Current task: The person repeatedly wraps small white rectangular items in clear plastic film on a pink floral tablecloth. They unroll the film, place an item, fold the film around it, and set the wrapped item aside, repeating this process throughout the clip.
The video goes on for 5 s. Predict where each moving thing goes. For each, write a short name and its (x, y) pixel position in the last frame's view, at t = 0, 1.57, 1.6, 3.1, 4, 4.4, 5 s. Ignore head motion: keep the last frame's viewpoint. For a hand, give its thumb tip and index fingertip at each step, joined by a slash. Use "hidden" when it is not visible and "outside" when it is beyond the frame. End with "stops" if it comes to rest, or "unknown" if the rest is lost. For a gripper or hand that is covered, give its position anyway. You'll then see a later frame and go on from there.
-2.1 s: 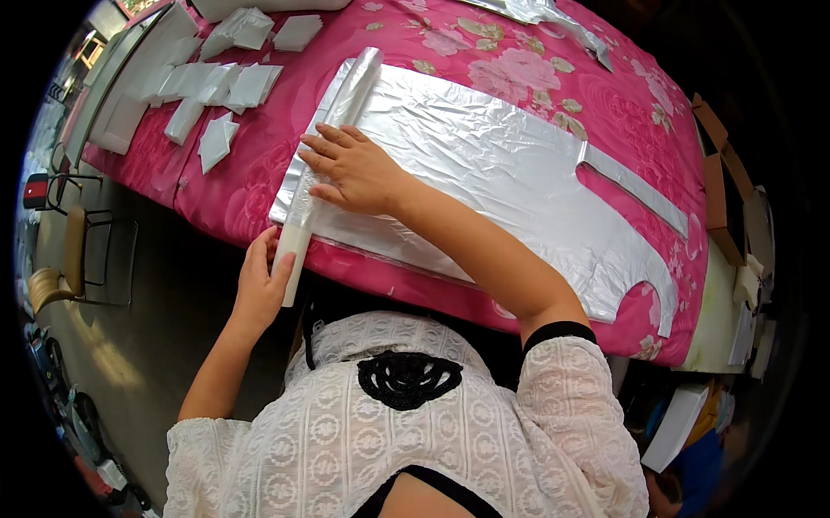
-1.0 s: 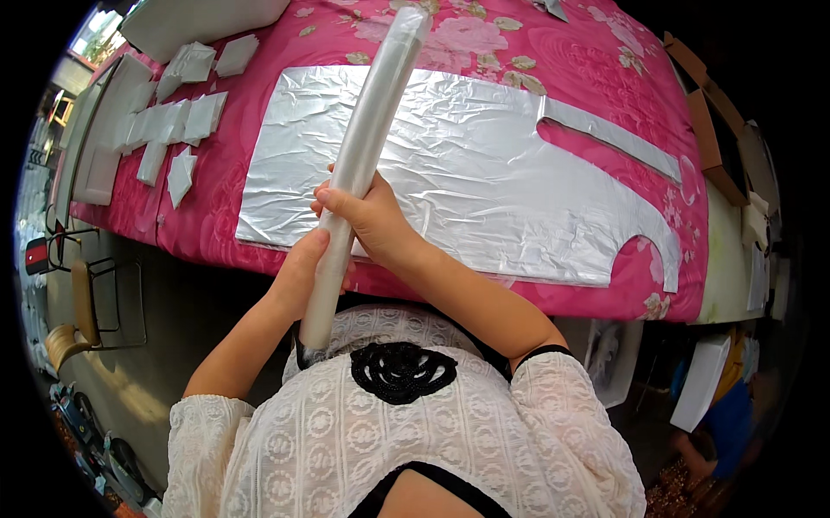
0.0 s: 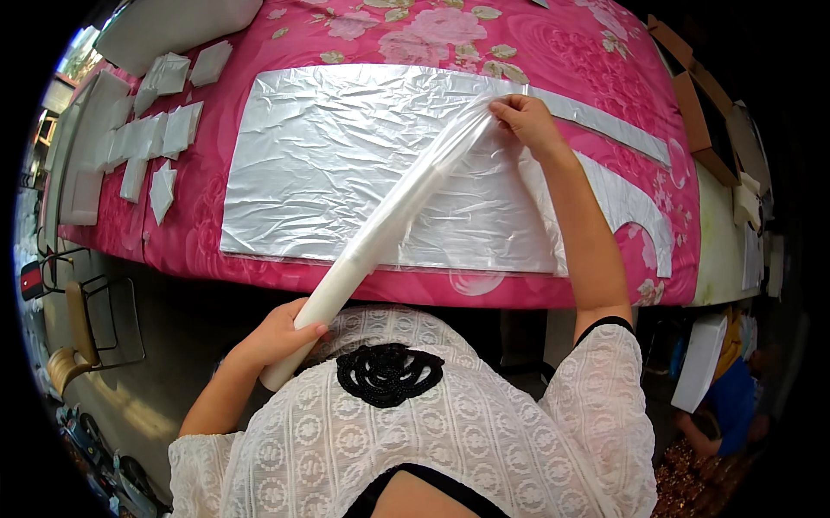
white plastic tube: (368, 246) (546, 153) (576, 154) (443, 89) stops
clear plastic apron: (421, 179) (433, 171) (437, 172) (421, 197) (429, 154) (426, 154) (420, 216)
left hand: (326, 330)/(327, 313) (409, 306)/(430, 244) (408, 304)/(432, 243) (399, 276)/(415, 217) (432, 223)/(422, 162) (426, 210)/(416, 160) (388, 237)/(413, 209)
right hand: (489, 104)/(489, 111) (533, 166)/(539, 133) (549, 161)/(556, 131) (440, 218)/(423, 199) (436, 174)/(442, 183) (442, 182)/(436, 150) (443, 221)/(423, 213)

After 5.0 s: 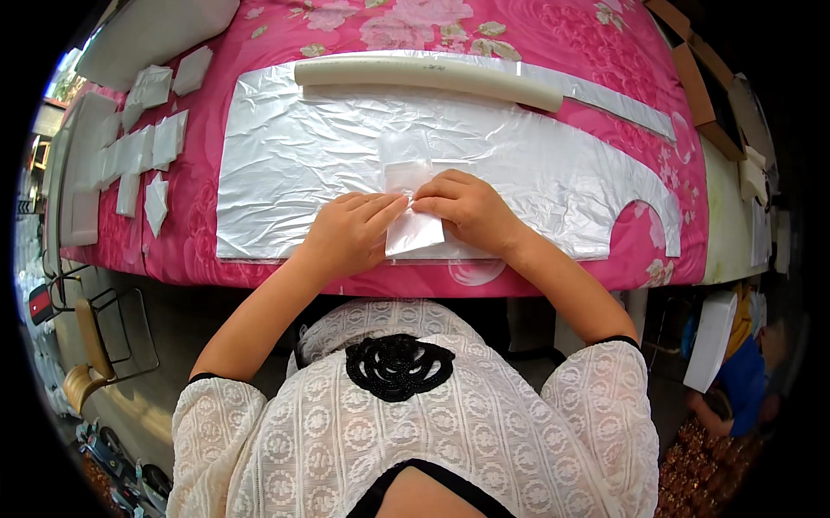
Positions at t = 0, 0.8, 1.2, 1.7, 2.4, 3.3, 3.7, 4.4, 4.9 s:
white plastic tube: (432, 73) (432, 73) (432, 73) (432, 73) (432, 73) (430, 144) (482, 185) (505, 179) (495, 188)
clear plastic apron: (412, 207) (412, 164) (419, 168) (282, 176) (168, 196) (156, 201) stops
clear plastic apron: (447, 153) (447, 153) (447, 153) (447, 153) (447, 153) (447, 153) (527, 179) (560, 214) (401, 182)
left hand: (384, 230)/(407, 200) (407, 190)/(379, 123) (432, 212)/(407, 141) (322, 286)/(335, 289) (166, 186)/(152, 183) (470, 213)/(472, 163) (514, 280)/(517, 230) (459, 202)/(460, 207) (268, 163)/(271, 158)
right hand: (441, 209)/(418, 203) (432, 174)/(440, 183) (449, 192)/(462, 176) (308, 246)/(302, 202) (338, 242)/(329, 220) (509, 220)/(520, 178) (661, 208)/(663, 204) (473, 295)/(486, 270) (486, 295)/(507, 290)

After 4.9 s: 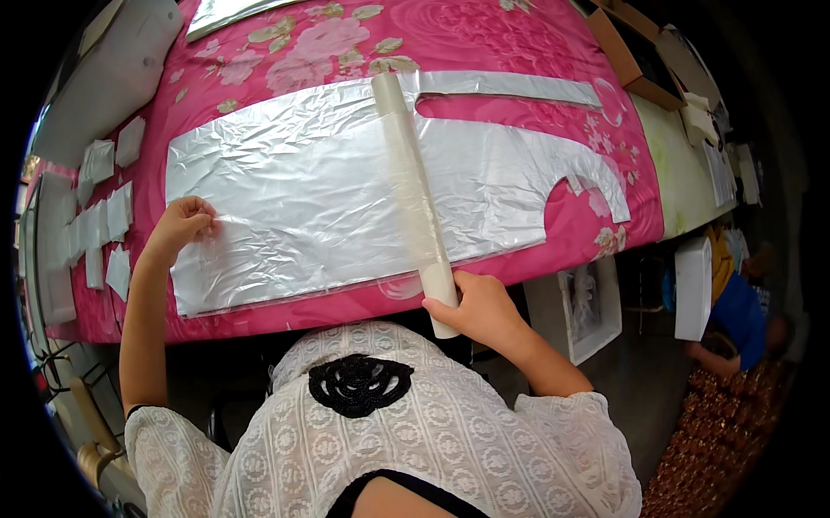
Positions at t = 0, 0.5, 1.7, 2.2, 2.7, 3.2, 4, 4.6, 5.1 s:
white plastic tube: (416, 201) (433, 203) (431, 197) (432, 204) (230, 239) (190, 253) (274, 240) (291, 287) (287, 324)
clear plastic apron: (331, 214) (338, 201) (336, 177) (371, 181) (241, 192) (198, 210) (290, 182) (315, 233) (406, 153)
left hand: (209, 219)/(212, 214) (402, 223)/(405, 174) (419, 231)/(411, 179) (330, 247)/(320, 192) (164, 308)/(163, 279) (226, 338)/(200, 308) (266, 304)/(285, 300) (286, 350)/(296, 342) (252, 391)/(265, 368)
right hand: (425, 305)/(450, 295) (435, 306)/(459, 302) (210, 220)/(221, 185) (441, 231)/(424, 184) (193, 301)/(181, 274) (165, 247)/(166, 203) (253, 202)/(268, 187) (324, 152)/(332, 160) (456, 73)/(463, 82)

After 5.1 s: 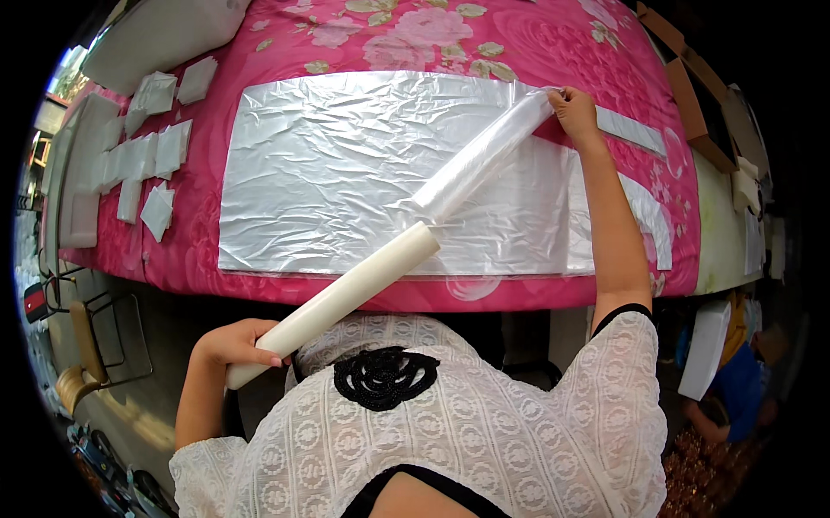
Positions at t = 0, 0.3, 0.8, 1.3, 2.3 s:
white plastic tube: (335, 300) (381, 222) (405, 194) (546, 138) (415, 96)
clear plastic apron: (477, 155) (417, 178) (417, 165) (417, 182) (410, 202)
left hand: (284, 362)/(299, 340) (333, 256)/(340, 214) (412, 315)/(422, 247) (412, 311)/(429, 254) (385, 308)/(394, 292)
right hand: (544, 91)/(548, 101) (459, 88)/(462, 93) (438, 123)/(439, 102) (529, 148)/(531, 113) (439, 254)/(404, 238)

